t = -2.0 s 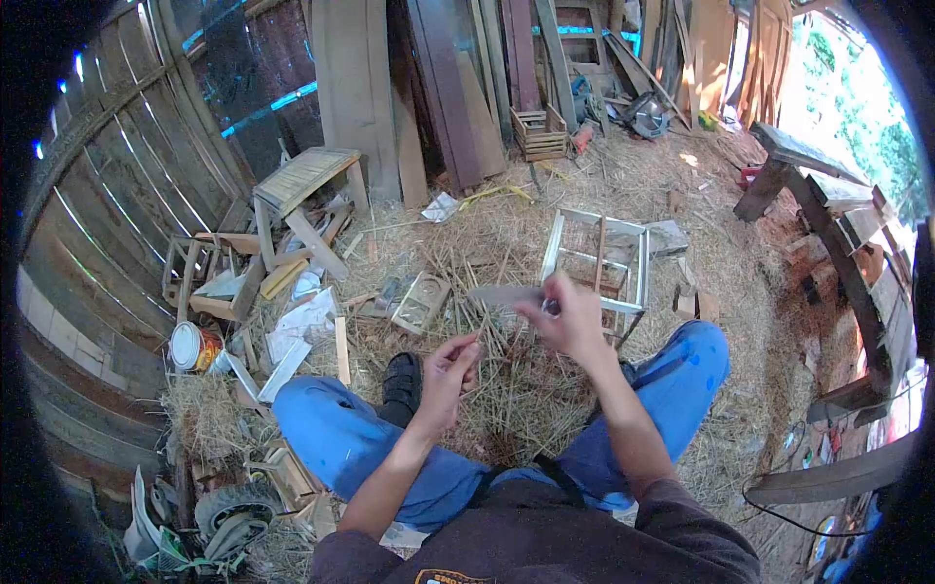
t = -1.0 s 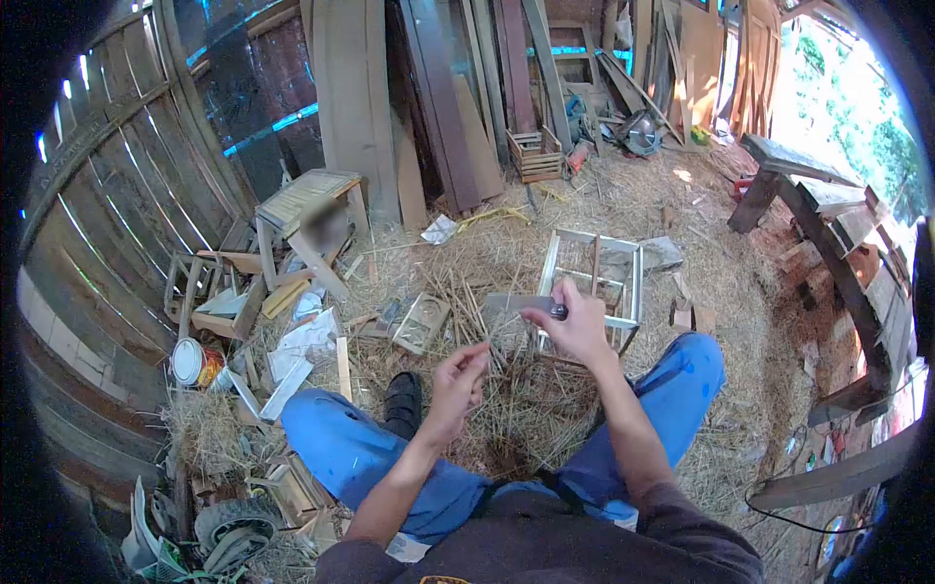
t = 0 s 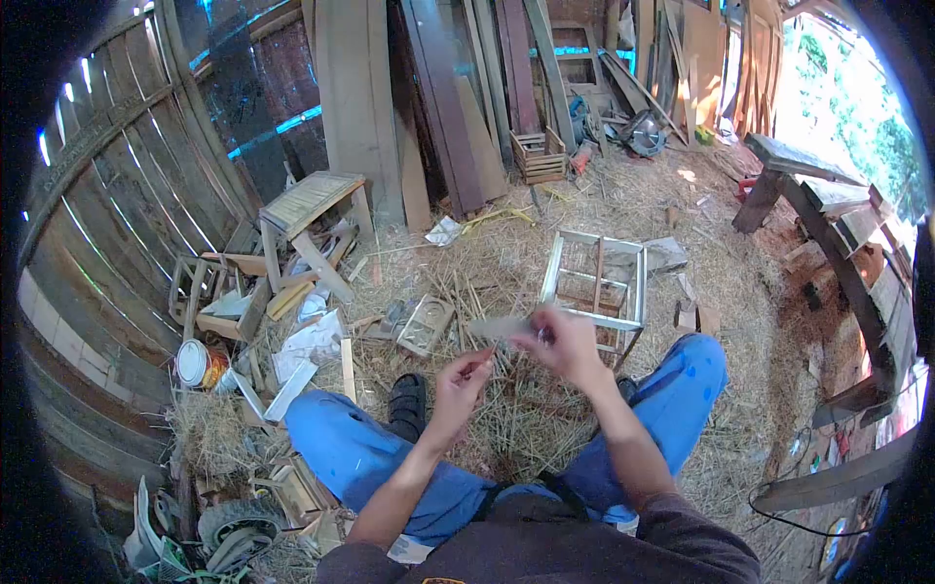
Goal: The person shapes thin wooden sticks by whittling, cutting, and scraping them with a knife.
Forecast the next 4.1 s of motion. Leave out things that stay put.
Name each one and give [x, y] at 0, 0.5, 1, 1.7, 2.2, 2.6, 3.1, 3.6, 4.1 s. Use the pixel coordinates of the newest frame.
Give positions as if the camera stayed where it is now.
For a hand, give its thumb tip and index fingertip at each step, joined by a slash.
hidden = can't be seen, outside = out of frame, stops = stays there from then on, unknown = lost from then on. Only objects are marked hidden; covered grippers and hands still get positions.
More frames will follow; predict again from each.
knife with dark handle: [514, 328] [533, 315] [504, 353] [523, 326] [497, 361] [509, 350] [502, 355] [516, 333] [535, 312]
thin wooden stick: [489, 350] [491, 354] [485, 366] [497, 351] [484, 375] [489, 364] [487, 368] [503, 348] [520, 339]
left hand: [489, 366]/[493, 354] [491, 369]/[493, 358] [489, 369]/[492, 356] [494, 364]/[500, 357] [494, 369]/[498, 359] [492, 368]/[497, 358] [494, 367]/[498, 355] [507, 345]/[516, 334] [519, 348]/[528, 338]
right hand: [514, 341]/[542, 325] [536, 327]/[561, 320] [508, 362]/[532, 342] [522, 336]/[545, 324] [503, 370]/[525, 349] [514, 359]/[535, 342] [508, 366]/[531, 346] [517, 347]/[541, 324] [536, 328]/[562, 305]

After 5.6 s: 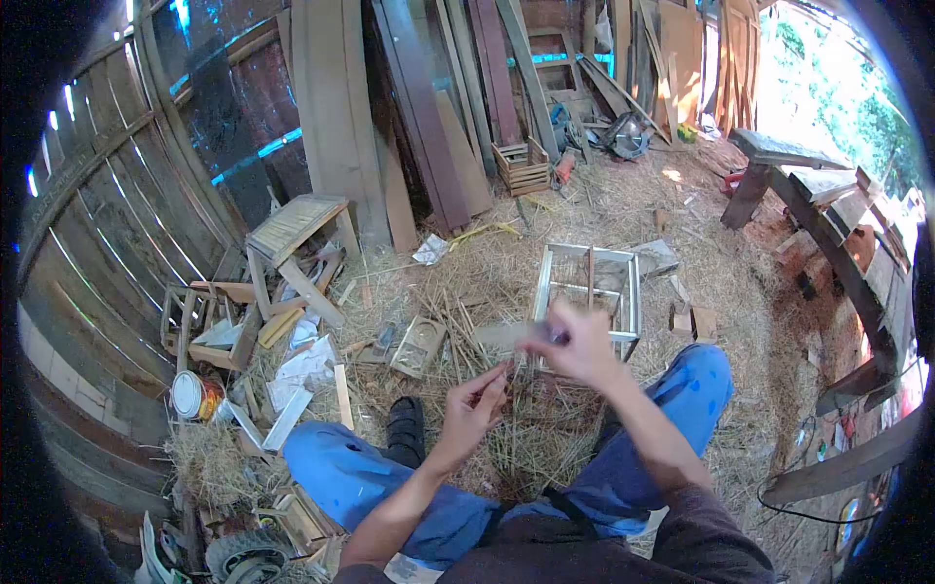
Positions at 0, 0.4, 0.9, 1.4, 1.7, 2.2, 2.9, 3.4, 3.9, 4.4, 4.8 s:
knife with dark handle: [526, 334] [550, 300] [502, 374] [530, 323] [514, 352] [517, 356] [515, 360] [500, 377] [514, 355] [546, 305] [515, 346]
thin wooden stick: [504, 368] [502, 372] [492, 392] [504, 367] [497, 372] [499, 376] [498, 378] [494, 392] [499, 378] [507, 372] [497, 366]
right hand: [521, 349]/[560, 333] [538, 324]/[572, 318] [510, 385]/[538, 363] [532, 339]/[563, 325] [515, 363]/[546, 343] [519, 367]/[553, 352] [518, 372]/[547, 351] [508, 388]/[537, 367] [515, 373]/[543, 352] [537, 324]/[567, 319] [514, 363]/[545, 347]

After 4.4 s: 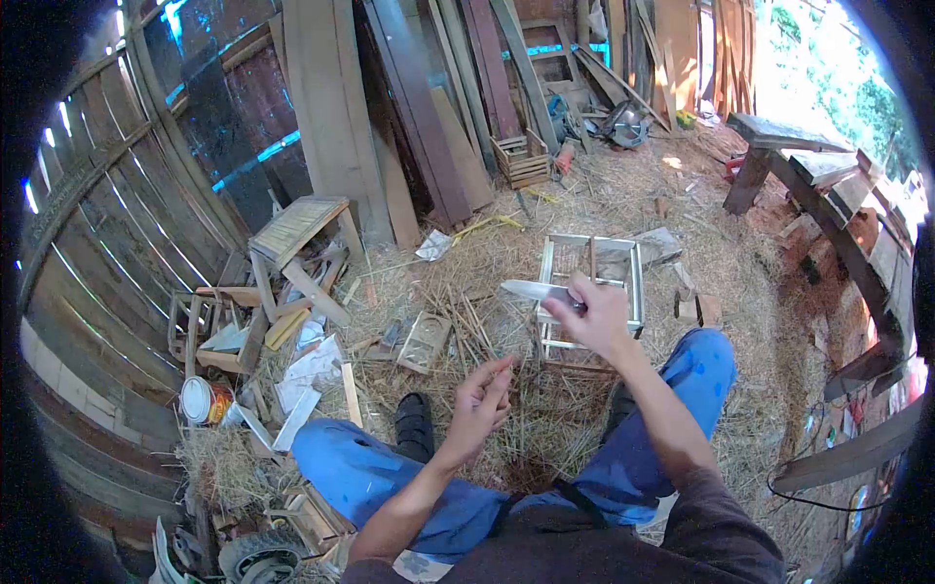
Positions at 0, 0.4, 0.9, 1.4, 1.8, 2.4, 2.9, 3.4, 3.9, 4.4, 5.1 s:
knife with dark handle: [546, 295] [517, 337] [513, 361] [510, 363] [539, 325] [568, 276] [548, 301] [508, 354] [506, 349] [565, 271] [566, 268]
thin wooden stick: [510, 364] [499, 358] [500, 379] [501, 380] [495, 347] [505, 366] [492, 346] [498, 371] [487, 367] [521, 375] [537, 382]
left hand: [505, 375]/[513, 362] [497, 362]/[505, 363] [502, 369]/[507, 353] [501, 376]/[508, 382] [489, 360]/[501, 352] [496, 378]/[506, 358] [489, 363]/[497, 345] [499, 371]/[510, 367] [485, 368]/[496, 355] [513, 392]/[519, 367] [527, 406]/[539, 378]
right hand: [538, 314]/[568, 309] [516, 354]/[547, 338] [520, 370]/[549, 350] [514, 377]/[547, 350] [534, 341]/[574, 323] [557, 299]/[590, 292] [543, 313]/[582, 311] [511, 363]/[549, 346] [509, 359]/[541, 340] [564, 282]/[596, 290] [560, 288]/[589, 294]

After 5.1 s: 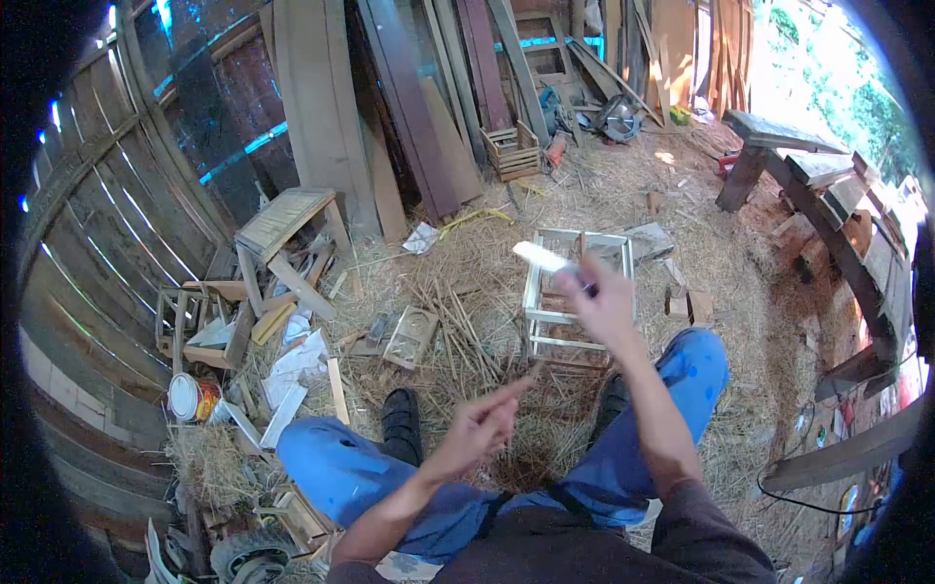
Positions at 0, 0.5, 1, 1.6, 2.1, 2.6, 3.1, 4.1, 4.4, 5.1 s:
knife with dark handle: [555, 266] [483, 363] [484, 370] [542, 276] [483, 370] [572, 258] [483, 367] [556, 261] [495, 357] [554, 302]
thin wooden stick: [524, 384] [475, 382] [476, 388] [501, 373] [474, 388] [489, 374] [474, 387] [498, 374] [468, 374] [476, 363]
left hand: [514, 409]/[526, 380] [484, 373]/[484, 348] [480, 372]/[486, 369] [492, 388]/[494, 363] [476, 379]/[483, 378] [485, 388]/[487, 363] [480, 382]/[486, 365] [492, 388]/[498, 365] [475, 372]/[477, 349] [477, 375]/[482, 358]
right hand: [549, 286]/[579, 293] [487, 379]/[521, 357] [494, 372]/[524, 349] [537, 291]/[575, 292] [485, 387]/[522, 361] [564, 274]/[598, 282] [485, 382]/[525, 358] [556, 273]/[589, 285] [499, 365]/[537, 350] [548, 315]/[580, 315]

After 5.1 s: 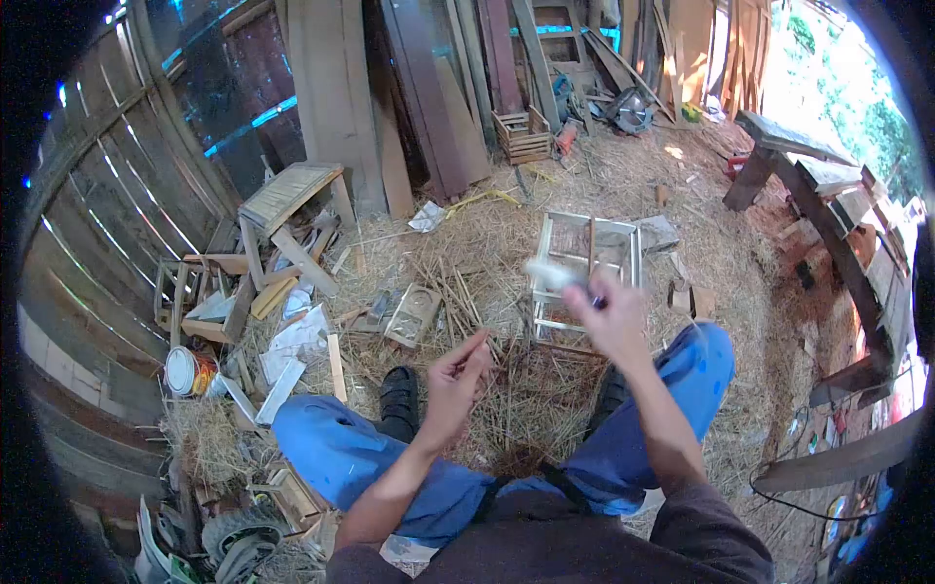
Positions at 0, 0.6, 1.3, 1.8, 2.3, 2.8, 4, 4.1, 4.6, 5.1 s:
knife with dark handle: [567, 282] [569, 251] [524, 288] [536, 270] [542, 263] [525, 275] [501, 307] [530, 269] [497, 305] [514, 305]
thin wooden stick: [485, 340] [505, 347] [486, 332] [494, 337] [495, 339] [495, 334] [495, 323] [496, 329] [493, 327] [507, 333]
left hand: [486, 352]/[491, 335] [503, 362]/[508, 345] [482, 344]/[485, 329] [491, 344]/[497, 331] [493, 343]/[499, 332] [492, 340]/[500, 332] [492, 333]/[499, 323] [494, 336]/[501, 324] [491, 333]/[503, 327] [504, 347]/[514, 332]
right hand: [560, 295]/[592, 296] [564, 264]/[589, 264] [541, 301]/[548, 280] [549, 283]/[547, 277] [556, 270]/[551, 264] [540, 294]/[534, 290] [543, 296]/[533, 285] [539, 296]/[530, 283] [509, 322]/[517, 306] [518, 320]/[528, 319]

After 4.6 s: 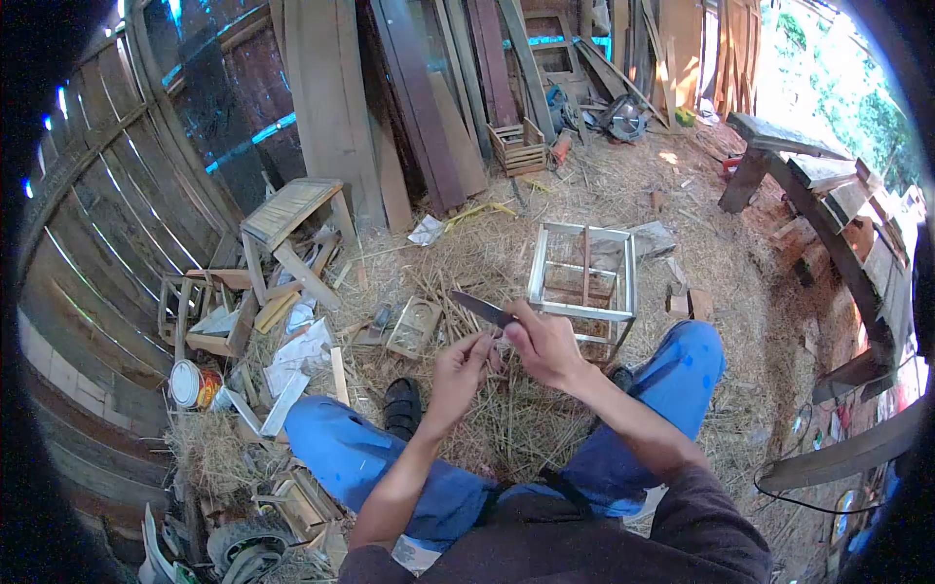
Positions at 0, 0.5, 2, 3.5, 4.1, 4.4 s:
knife with dark handle: [492, 314] [508, 313] [562, 250] [568, 251] [535, 284] [527, 291]
left hand: [487, 341]/[499, 335] [500, 354]/[510, 339] [480, 353]/[482, 346] [472, 352]/[468, 344] [483, 349]/[479, 338] [485, 346]/[482, 336]
right hand: [504, 330]/[512, 314] [513, 327]/[523, 326] [568, 270]/[560, 271] [571, 264]/[569, 277] [549, 292]/[543, 298] [548, 289]/[547, 298]

